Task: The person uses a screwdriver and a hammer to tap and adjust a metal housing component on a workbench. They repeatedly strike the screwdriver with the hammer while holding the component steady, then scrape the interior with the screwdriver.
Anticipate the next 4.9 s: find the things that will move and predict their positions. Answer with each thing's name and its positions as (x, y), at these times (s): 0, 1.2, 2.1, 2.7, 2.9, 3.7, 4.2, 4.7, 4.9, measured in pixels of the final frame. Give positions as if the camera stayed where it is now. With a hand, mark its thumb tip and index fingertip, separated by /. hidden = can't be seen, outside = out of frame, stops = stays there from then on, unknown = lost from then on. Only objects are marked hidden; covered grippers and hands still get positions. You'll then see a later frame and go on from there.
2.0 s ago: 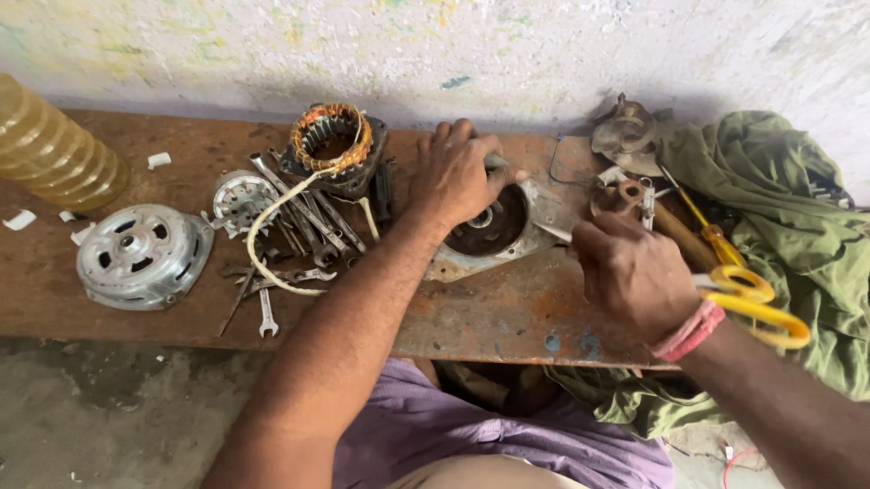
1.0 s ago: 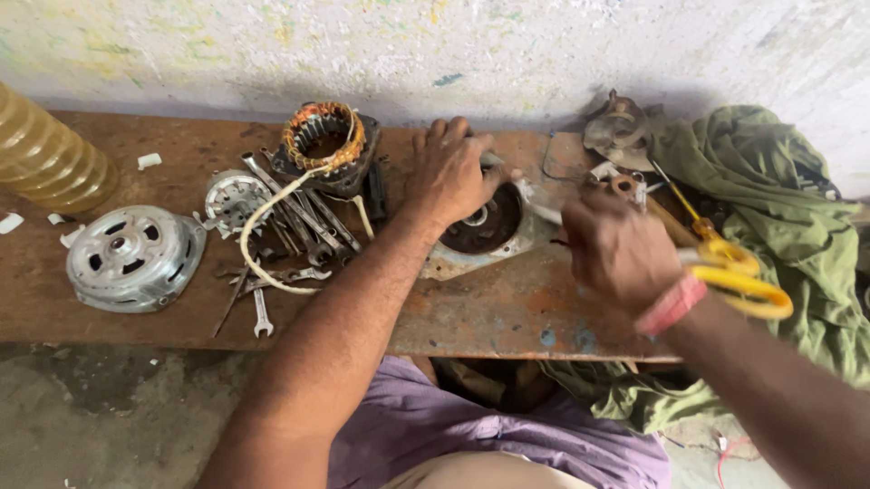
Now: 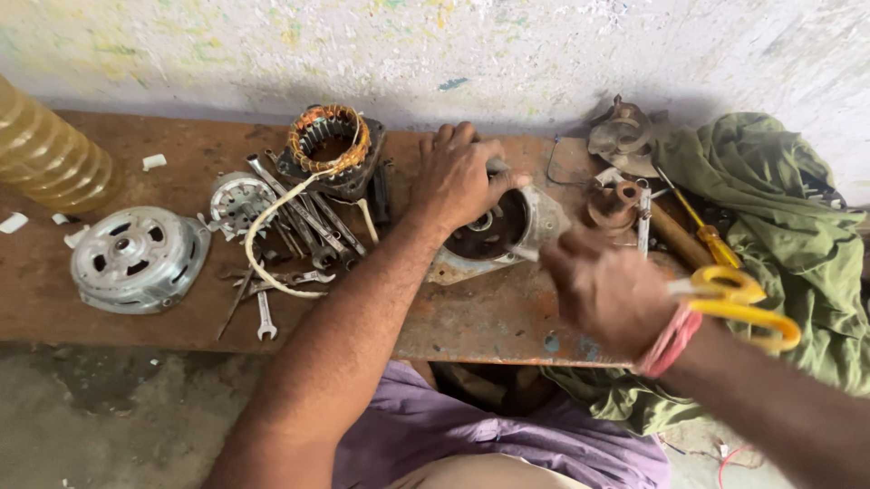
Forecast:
triangular metal motor housing: (492, 227) (491, 228) (491, 230) (490, 219) (497, 220) (495, 166) (501, 182) (498, 191) (497, 195)
yellow-handled scissors: (677, 292) (687, 313) (696, 285) (703, 321) (695, 329) stops
left hand: (526, 186)/(496, 166) (522, 185)/(491, 160) (525, 188)/(493, 159) (485, 169)/(443, 144) (482, 177)/(439, 140) (485, 131)/(465, 73) (485, 143)/(462, 82) (475, 155)/(448, 115) (480, 156)/(445, 114)
right hand: (577, 241)/(549, 235) (576, 262)/(572, 256) (580, 244)/(582, 251) (590, 292)/(588, 292) (570, 320)/(579, 304) (576, 307)/(587, 300) stops

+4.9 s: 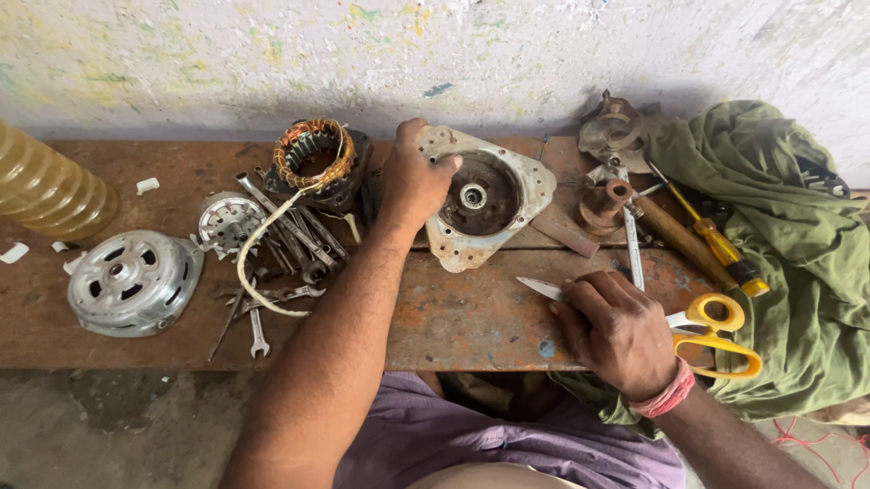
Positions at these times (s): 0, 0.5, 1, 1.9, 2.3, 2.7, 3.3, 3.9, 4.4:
yellow-handled scissors: (672, 325) (657, 304) (621, 304) (639, 320) (638, 323) (641, 324) (619, 328) stops
yellow and black screwdriver: (703, 227) (703, 227) (703, 227) (703, 227) (703, 227) (703, 227) (703, 227) (805, 188) (587, 117)
left hand: (458, 158)/(420, 117) (500, 169)/(477, 130) (483, 164)/(470, 135) (475, 152)/(460, 114) (603, 287)/(577, 283) (556, 306)/(548, 299) (473, 326)/(487, 308) (459, 294)/(469, 270) (491, 149)/(500, 135)
right hand: (558, 305)/(568, 298) (547, 279)/(548, 270) (523, 263)/(522, 252) (529, 304)/(534, 293) (527, 302)/(536, 295) (528, 300)/(538, 292) (717, 262)/(734, 262) (803, 255)/(806, 249) (635, 119)/(648, 82)

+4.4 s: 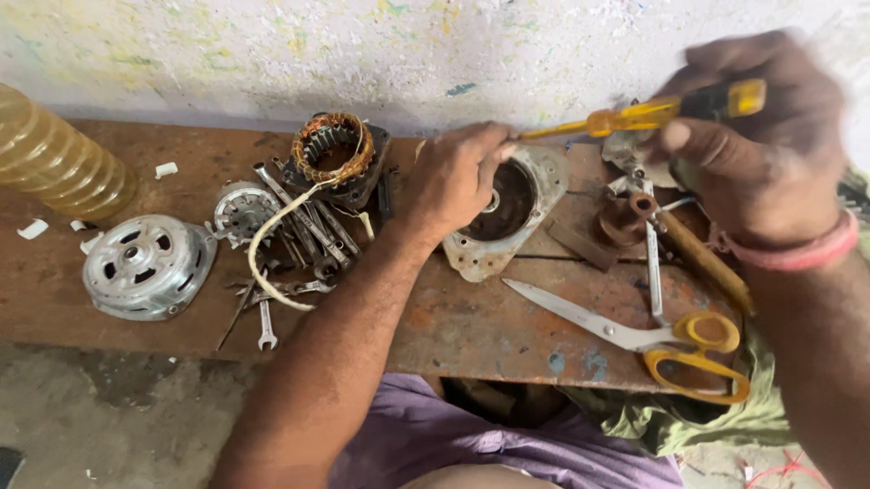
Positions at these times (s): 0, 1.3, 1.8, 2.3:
yellow and black screwdriver: (618, 120) (581, 171) (579, 176) (614, 160)
left hand: (513, 147)/(524, 133) (460, 161)/(435, 109) (469, 166)/(452, 112) (469, 169)/(454, 115)
right hand: (670, 125)/(687, 86) (576, 198)/(559, 182) (568, 192)/(560, 188) (576, 197)/(570, 188)

